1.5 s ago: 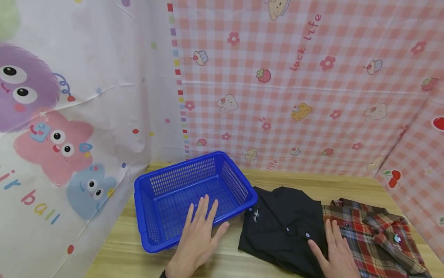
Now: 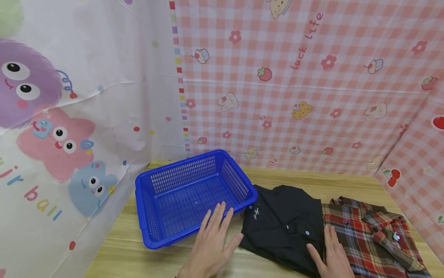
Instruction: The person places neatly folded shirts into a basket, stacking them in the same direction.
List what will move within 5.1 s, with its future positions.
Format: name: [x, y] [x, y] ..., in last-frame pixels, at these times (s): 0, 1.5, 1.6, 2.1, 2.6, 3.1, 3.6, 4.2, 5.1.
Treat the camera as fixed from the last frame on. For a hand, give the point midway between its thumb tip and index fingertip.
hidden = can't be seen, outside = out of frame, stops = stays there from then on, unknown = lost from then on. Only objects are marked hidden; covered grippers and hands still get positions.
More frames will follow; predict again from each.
left hand: [235, 217] [242, 226] [242, 227] [245, 230] [244, 230] [242, 229] [242, 226] [239, 222] [237, 218]

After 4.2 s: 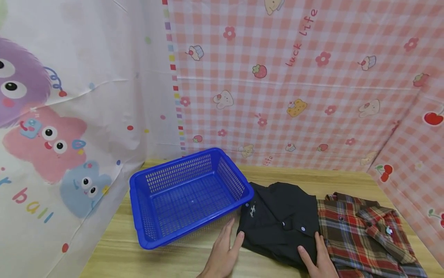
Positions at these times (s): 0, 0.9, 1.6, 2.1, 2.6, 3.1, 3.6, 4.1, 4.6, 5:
left hand: [236, 220] [233, 216] [231, 217] [231, 218] [236, 215] [248, 219] [250, 222] [248, 217] stops
right hand: [304, 233] [311, 232] [316, 234] [315, 234] [312, 233] [308, 233] [305, 235] [305, 236] [305, 234] [305, 232]

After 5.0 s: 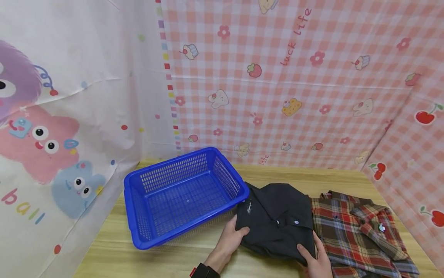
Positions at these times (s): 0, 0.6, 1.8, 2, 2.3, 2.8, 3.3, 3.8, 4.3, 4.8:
folded black shirt: [275, 220] [279, 218] [288, 214] [288, 212] [286, 209] [281, 207] [277, 204] [272, 199] [264, 197] [257, 196]
left hand: [246, 215] [249, 213] [257, 211] [256, 209] unknown
right hand: [300, 230] [303, 229] [315, 231] [315, 228] [313, 225] [307, 220] [303, 217] [298, 212] [290, 209] [283, 206]

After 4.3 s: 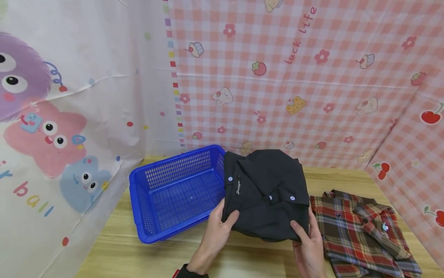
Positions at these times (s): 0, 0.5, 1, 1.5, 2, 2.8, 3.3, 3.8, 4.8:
folded black shirt: [267, 195] [260, 193] [255, 192] [248, 192] [242, 192] [233, 191] [227, 190] [221, 187] [212, 184]
left hand: [237, 198] [231, 197] [225, 199] [220, 200] [214, 201] [207, 202] [201, 201] [196, 199] [187, 198]
right hand: [293, 207] [286, 204] [281, 203] [274, 202] [269, 201] [260, 200] [254, 198] [248, 194] [241, 189]

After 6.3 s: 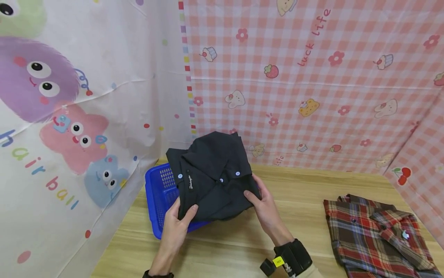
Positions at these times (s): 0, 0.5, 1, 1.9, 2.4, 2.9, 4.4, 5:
folded black shirt: [214, 178] [211, 175] [207, 175] [202, 179] [202, 183] [200, 185] [200, 189] [202, 189]
left hand: [195, 193] [195, 192] [193, 192] [189, 192] [188, 192] [188, 192] [185, 195] [191, 199]
right hand: [244, 179] [240, 177] [236, 175] [229, 175] [225, 176] [222, 179] [228, 181] [233, 187]

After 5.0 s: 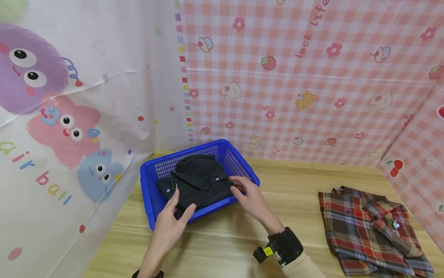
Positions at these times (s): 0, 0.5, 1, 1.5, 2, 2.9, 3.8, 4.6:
left hand: [187, 193] [200, 198] [213, 208] [225, 216] [230, 221] [235, 226] [243, 223] [253, 225]
right hand: [229, 181] [235, 187] [242, 196] [247, 205] [254, 213] [263, 218] [277, 217] [293, 217]

